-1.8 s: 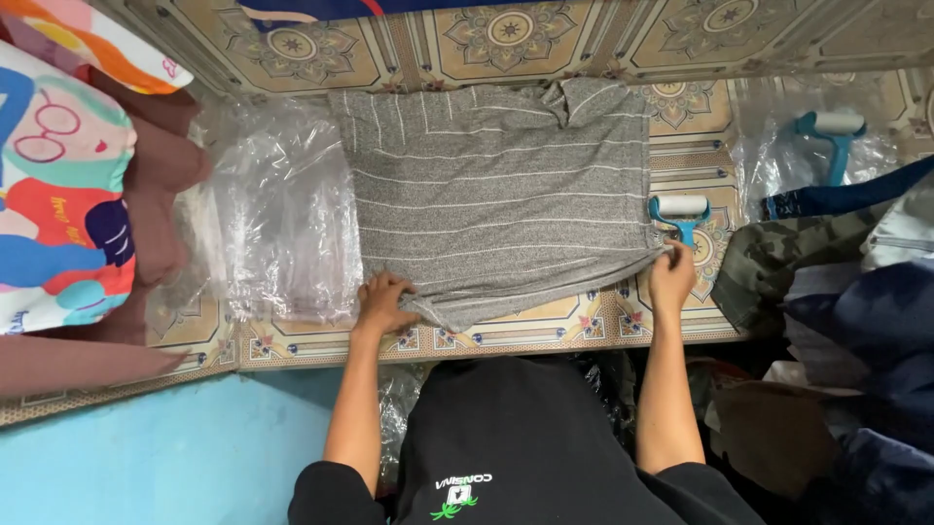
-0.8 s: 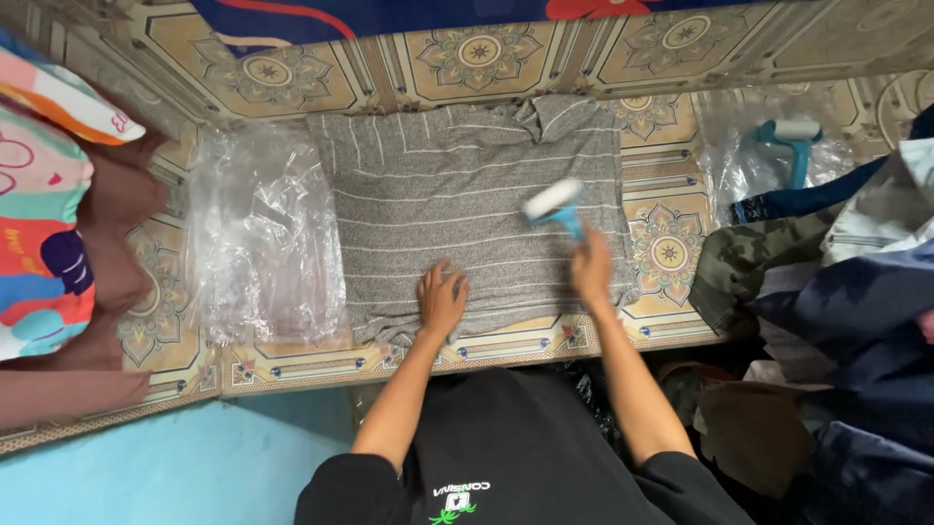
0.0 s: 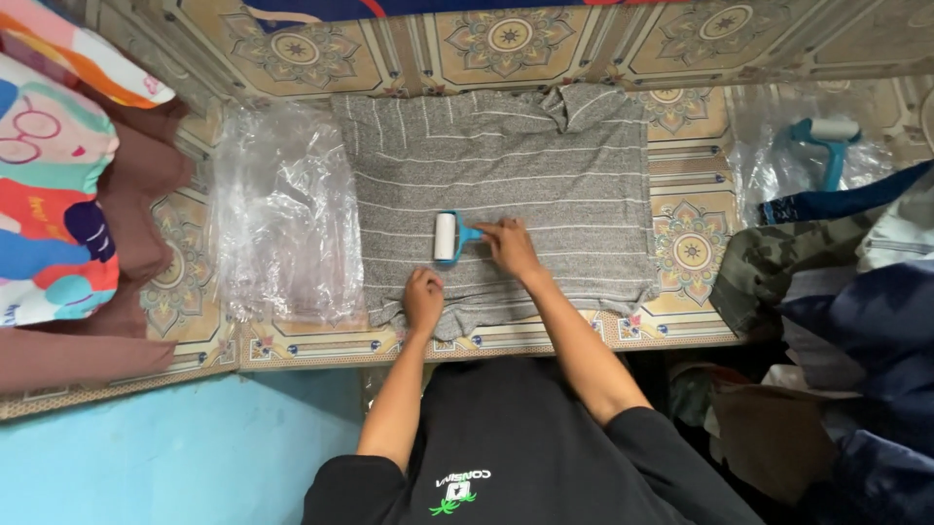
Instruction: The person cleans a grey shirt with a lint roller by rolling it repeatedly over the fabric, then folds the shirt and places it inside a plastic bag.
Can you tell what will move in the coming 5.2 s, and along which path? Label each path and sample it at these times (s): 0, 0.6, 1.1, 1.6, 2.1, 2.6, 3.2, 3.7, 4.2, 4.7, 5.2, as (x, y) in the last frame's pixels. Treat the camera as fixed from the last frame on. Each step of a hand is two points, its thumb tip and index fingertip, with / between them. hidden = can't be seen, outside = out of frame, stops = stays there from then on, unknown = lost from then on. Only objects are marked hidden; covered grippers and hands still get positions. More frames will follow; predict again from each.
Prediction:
grey striped shirt: (499, 207) (493, 207) (497, 203) (498, 201) (502, 176) (505, 175) (496, 179) (501, 183) (495, 195) stops
blue lint roller: (454, 236) (677, 233) (678, 239) (678, 239) (679, 234) (571, 195) (668, 226) (564, 197) (609, 243) (636, 239) (507, 226)
left hand: (432, 284)/(438, 288) (454, 316)/(458, 297) (420, 309)/(424, 299) (410, 297)/(416, 289) (440, 217)/(438, 204) (483, 236)/(473, 212) (470, 254)/(449, 223) (488, 260)/(480, 226) (487, 280)/(479, 245) (463, 265)/(459, 243) (396, 253)/(381, 219)
right hand: (482, 237)/(469, 227) (671, 261)/(684, 257) (619, 307)/(608, 287) (639, 301)/(632, 295) (660, 238)/(704, 214) (581, 209)/(594, 193) (681, 240)/(679, 224) (580, 229)/(582, 204) (619, 268)/(621, 251) (668, 242)/(653, 224) (550, 260)/(530, 225)

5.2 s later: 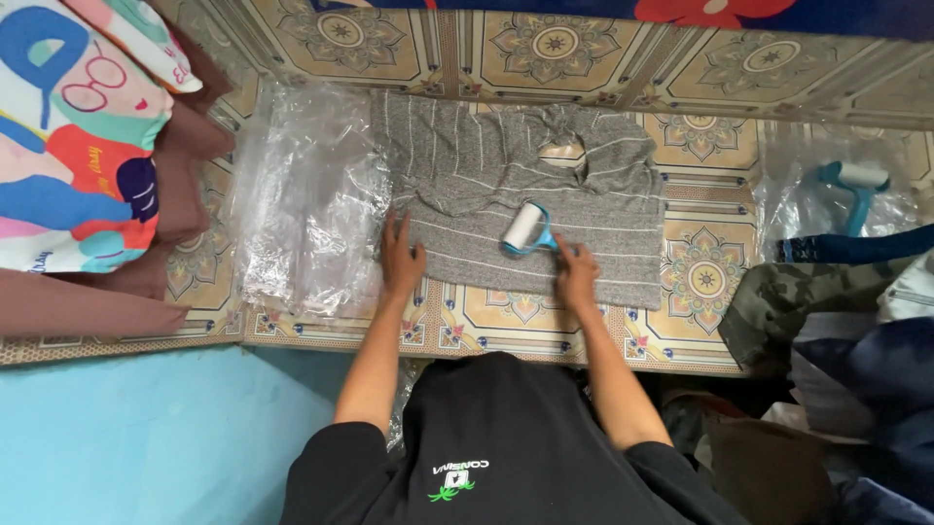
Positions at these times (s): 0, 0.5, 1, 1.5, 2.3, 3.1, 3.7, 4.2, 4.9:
grey striped shirt: (522, 201) (522, 197) (518, 197) (516, 190) (524, 200) (528, 199) (523, 226) (521, 234) (525, 240)
blue lint roller: (531, 232) (507, 217) (487, 222) (464, 220) (553, 255) (699, 259) stops
left hand: (420, 245)/(410, 210) (424, 218)/(423, 183) (387, 199)/(384, 188) (424, 269)/(430, 264) (455, 272)/(459, 270) (450, 266)/(462, 261) (460, 310)/(462, 303) (481, 259)/(476, 236) (458, 157)/(473, 124)
right hand: (569, 270)/(554, 234) (540, 226)/(526, 212) (508, 225)/(498, 220) (496, 237)/(480, 213) (573, 276)/(573, 257) (607, 273)/(594, 266) (608, 297)/(607, 295) (588, 268)/(600, 242) (624, 158)/(619, 127)

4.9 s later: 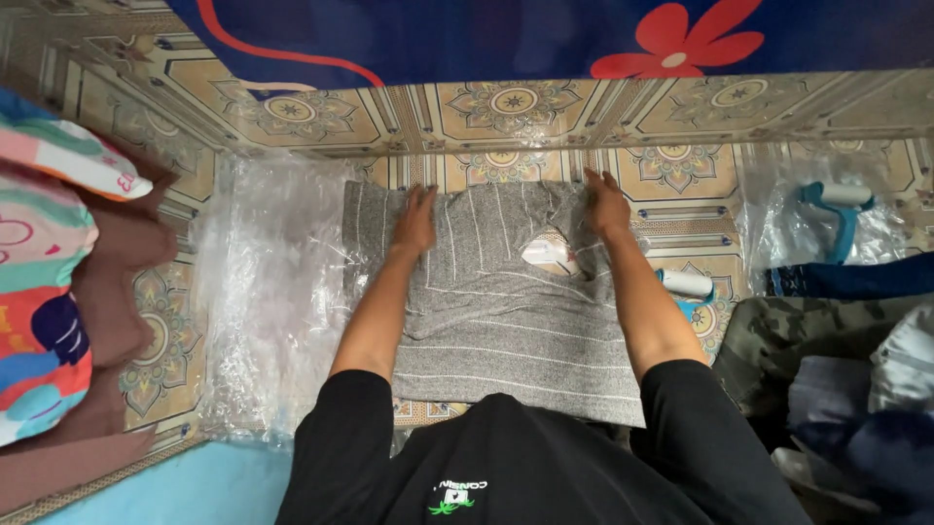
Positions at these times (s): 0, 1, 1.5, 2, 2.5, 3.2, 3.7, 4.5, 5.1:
grey striped shirt: (504, 295) (508, 325) (508, 329) (506, 328) (504, 326) (508, 318) (512, 316) (515, 314) (503, 318)
blue lint roller: (686, 292) (686, 292) (689, 288) (625, 317) (620, 276) (631, 277) (576, 304) (591, 258) (581, 272)
left hand: (425, 222)/(436, 186) (425, 342)/(425, 331) (480, 345)/(471, 312) (484, 342)/(472, 310) (483, 343)/(470, 310) (475, 350)/(463, 313) (452, 340)/(452, 320) (435, 299)/(401, 277) (362, 319)/(348, 318)
right hand: (596, 202)/(587, 171) (641, 339)/(634, 323) (678, 310)/(706, 296) (623, 335)/(634, 331) (619, 303)/(626, 295) (646, 303)/(644, 280) (616, 321)/(589, 299) (613, 297)/(612, 268) (615, 295)/(605, 276)

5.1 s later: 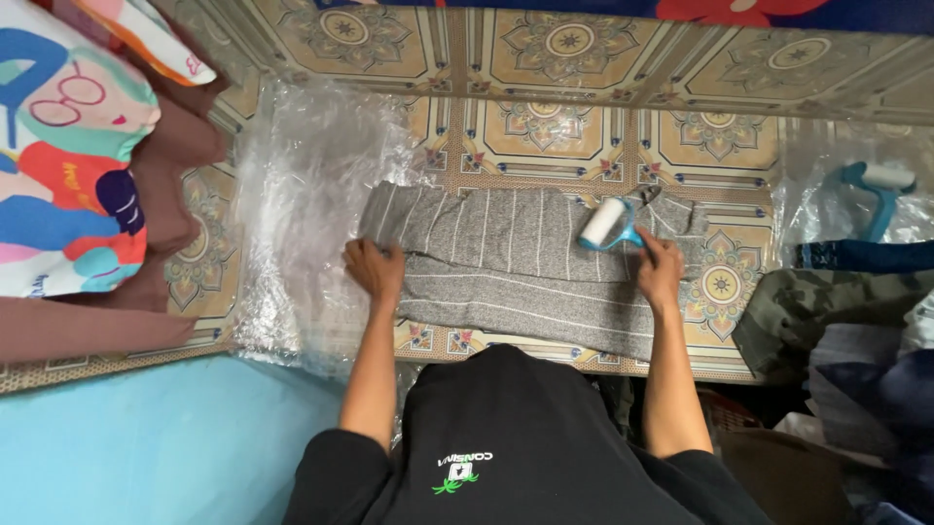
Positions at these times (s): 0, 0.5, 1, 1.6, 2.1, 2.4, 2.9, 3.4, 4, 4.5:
blue lint roller: (610, 227) (468, 216) (499, 243) (431, 216) (517, 233) (540, 241) (511, 240) (459, 253) (496, 241) (499, 246)
clear plastic bag: (314, 226) (314, 226) (314, 226) (314, 226) (314, 226) (314, 226) (314, 226) (321, 216) stops
left hand: (391, 249)/(377, 247) (435, 255)/(433, 237) (418, 259)/(420, 245) (407, 277)/(386, 249) (382, 226)/(374, 219) (384, 202)/(362, 176) (376, 289)/(362, 256) (367, 268)/(369, 259) (375, 233)/(360, 212) (439, 281)/(429, 255)
right hand: (644, 250)/(636, 228) (495, 231)/(479, 214) (531, 243)/(509, 235) (460, 225)/(443, 211) (542, 255)/(538, 234) (558, 261)/(566, 236) (530, 252)/(534, 243) (487, 263)/(488, 250) (521, 250)/(515, 233) (527, 252)/(519, 236)

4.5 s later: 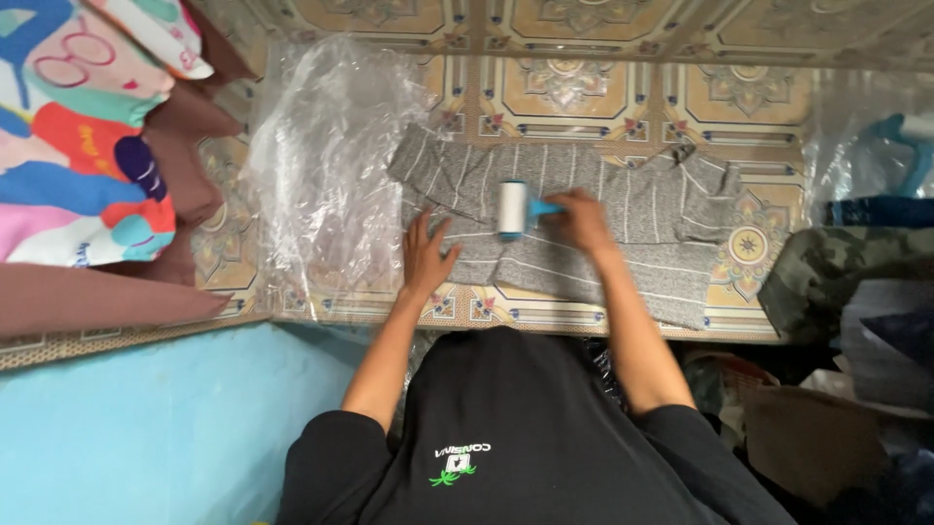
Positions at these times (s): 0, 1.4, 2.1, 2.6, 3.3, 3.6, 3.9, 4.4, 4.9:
grey striped shirt: (565, 226) (557, 209) (563, 210) (560, 200) (554, 202) (556, 200) (556, 204) (552, 233) (554, 228)
blue lint roller: (521, 209) (757, 219) (757, 219) (750, 218) (757, 221) stops
left hand: (459, 246)/(449, 220) (484, 270)/(477, 248) (443, 240)/(451, 231) (514, 208)/(511, 182) (451, 208)/(442, 180) (450, 205)/(450, 173) (460, 235)/(455, 214) (505, 225)/(505, 194) (501, 178)/(507, 147)
right hand: (549, 215)/(541, 199) (657, 283)/(670, 267) (733, 263)/(720, 261) (723, 237)/(772, 229) (622, 210)/(623, 170) (629, 209)/(636, 198) (650, 263)/(661, 253) (637, 223)/(640, 192) (687, 172)/(696, 122)

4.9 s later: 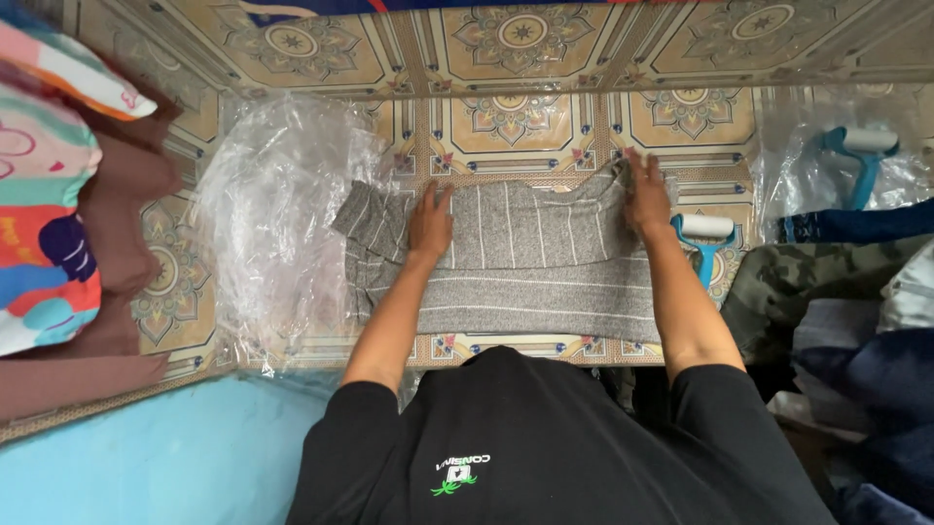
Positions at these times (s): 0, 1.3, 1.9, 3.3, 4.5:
blue lint roller: (706, 239) (706, 239) (706, 239) (521, 246) (381, 241)
left hand: (448, 217)/(451, 186) (370, 250)/(376, 238) (414, 293)/(407, 273) (442, 266)/(442, 263) (417, 295)/(424, 291)
right hand: (630, 198)/(633, 150) (481, 276)/(476, 271) (639, 267)/(656, 243) (547, 252)/(539, 240) (404, 252)/(389, 233)

